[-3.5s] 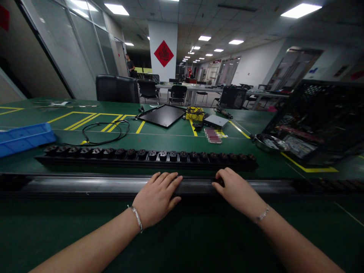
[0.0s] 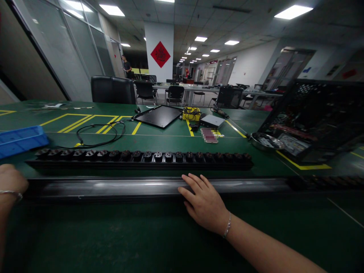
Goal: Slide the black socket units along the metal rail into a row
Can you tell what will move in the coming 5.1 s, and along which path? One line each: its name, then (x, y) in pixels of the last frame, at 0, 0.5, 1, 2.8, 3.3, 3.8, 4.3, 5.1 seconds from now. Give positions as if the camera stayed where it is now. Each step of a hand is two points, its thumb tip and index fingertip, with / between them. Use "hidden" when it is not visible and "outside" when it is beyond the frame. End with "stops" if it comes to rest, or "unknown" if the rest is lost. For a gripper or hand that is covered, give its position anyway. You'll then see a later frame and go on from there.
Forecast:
black socket unit: (296, 183) (296, 183) (296, 183) (286, 183) (276, 184) (251, 185) (219, 185) (193, 188)
right hand: (187, 200)/(179, 191) (186, 200)/(179, 191) (187, 199)/(179, 190) (295, 178)/(291, 178) (289, 181)/(278, 176) (264, 184)/(255, 178) (226, 184)/(223, 180) (206, 196)/(197, 194)

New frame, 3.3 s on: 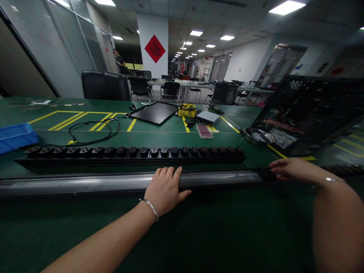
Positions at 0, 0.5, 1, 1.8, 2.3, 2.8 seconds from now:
black socket unit: (266, 174) (242, 176) (212, 177) (188, 180) (175, 178) (152, 178)
left hand: (189, 191)/(182, 168) (190, 190)/(182, 168) (189, 191)/(184, 166) (187, 193)/(190, 173) (186, 185)/(187, 177) (172, 194)/(172, 178)
right hand: (278, 172)/(268, 168) (254, 175)/(246, 170) (219, 176)/(217, 172) (200, 187)/(192, 187) (195, 191)/(192, 182) (196, 191)/(193, 185)

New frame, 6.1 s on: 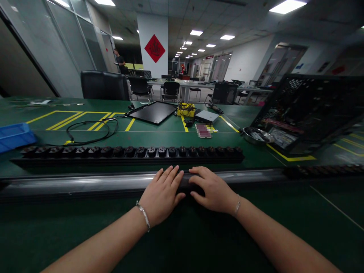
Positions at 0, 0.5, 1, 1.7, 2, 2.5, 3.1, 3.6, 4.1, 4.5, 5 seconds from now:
black socket unit: (291, 173) (282, 174) (278, 175) (244, 175) (225, 176) (224, 176) (197, 178) (182, 178) (172, 179) hidden hidden
left hand: (184, 193)/(185, 173) (183, 191)/(186, 175) (184, 192)/(186, 174) (184, 193)/(186, 173) (184, 194)/(185, 173) (184, 194)/(185, 173) (183, 195)/(185, 171) (182, 196)/(190, 175) (180, 193)/(183, 181) (172, 189)/(169, 184) (157, 200)/(143, 192)
right hand: (194, 191)/(191, 184) (282, 158)/(290, 157) (284, 163)/(286, 167) (247, 170)/(242, 168) (231, 174)/(226, 170) (234, 173)/(228, 170) (218, 190)/(202, 174) (203, 200)/(189, 177) (198, 193)/(183, 177) stops

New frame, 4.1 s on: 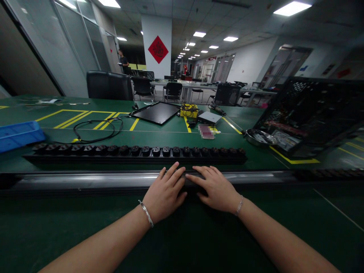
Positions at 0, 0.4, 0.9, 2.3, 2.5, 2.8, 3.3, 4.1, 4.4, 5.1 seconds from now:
black socket unit: (177, 178) hidden hidden hidden hidden hidden (15, 181) stops
black socket unit: (302, 176) (302, 176) (302, 176) (302, 176) (302, 176) (302, 176) (302, 176) (296, 177) stops
left hand: (184, 192)/(186, 181) (177, 187)/(173, 183) (162, 198)/(148, 190) unknown

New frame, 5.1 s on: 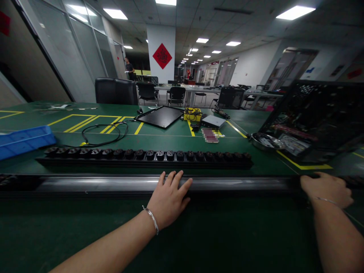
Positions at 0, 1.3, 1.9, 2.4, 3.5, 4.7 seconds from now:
black socket unit: (305, 184) (279, 182) (242, 182) (203, 184) (183, 183) hidden
left hand: (189, 197)/(192, 179) (188, 197)/(191, 179) (187, 197)/(191, 178) (189, 200)/(195, 177) (187, 199)/(194, 184) (159, 198)/(153, 179)
right hand: (302, 174)/(315, 174) (272, 167)/(277, 172) (240, 171)/(240, 176) (215, 190)/(204, 177) (205, 192)/(197, 185) (205, 193)/(198, 188)

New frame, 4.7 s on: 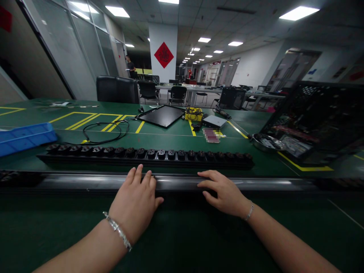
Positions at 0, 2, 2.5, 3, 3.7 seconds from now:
right hand: (206, 192)/(199, 188) (205, 193)/(198, 189) (205, 193)/(199, 189) (205, 193)/(198, 189) (212, 187)/(204, 181)

